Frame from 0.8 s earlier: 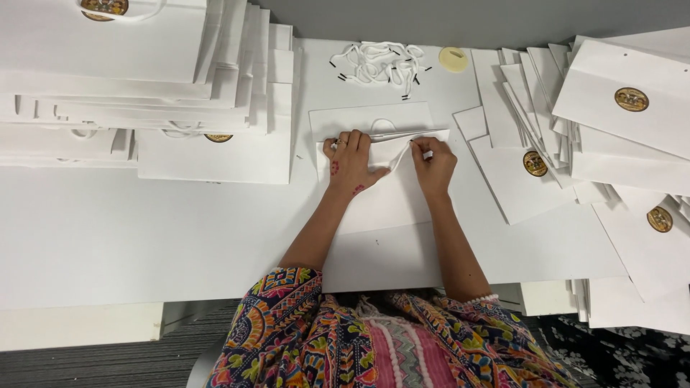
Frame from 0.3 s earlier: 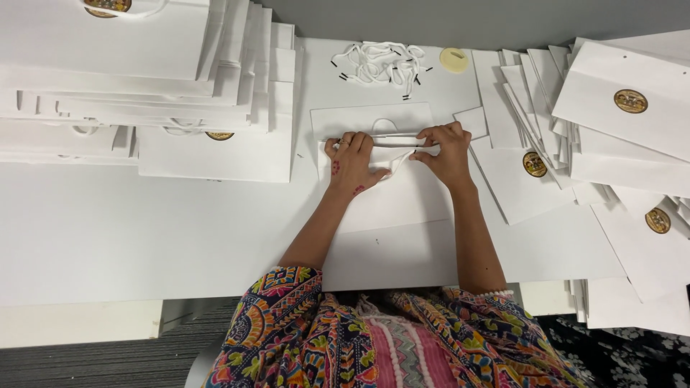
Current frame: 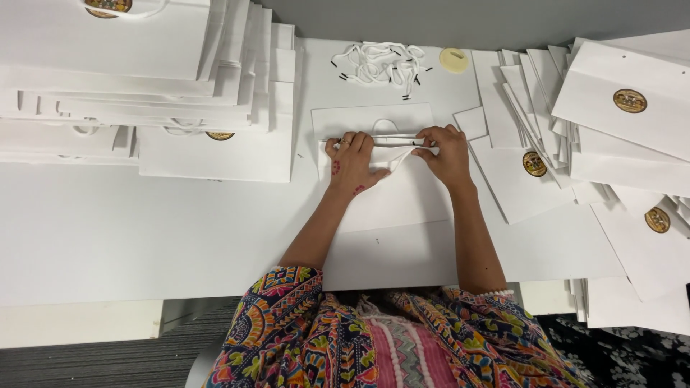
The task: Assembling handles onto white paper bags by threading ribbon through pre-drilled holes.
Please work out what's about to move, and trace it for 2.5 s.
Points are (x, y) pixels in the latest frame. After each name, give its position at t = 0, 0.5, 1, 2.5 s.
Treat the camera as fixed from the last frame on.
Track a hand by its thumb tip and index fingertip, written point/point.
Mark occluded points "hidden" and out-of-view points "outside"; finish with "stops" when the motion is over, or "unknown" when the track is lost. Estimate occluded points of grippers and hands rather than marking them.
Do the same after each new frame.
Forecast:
white ribbon handle: (397, 163) (397, 167) (395, 174) (390, 204)
left hand: (388, 174)/(370, 146) (388, 175)/(371, 146) (390, 171)/(370, 147) (327, 157)/(310, 134)
right hand: (412, 153)/(420, 139) (410, 157)/(414, 139) (407, 156)/(423, 154) (425, 159)/(460, 127)

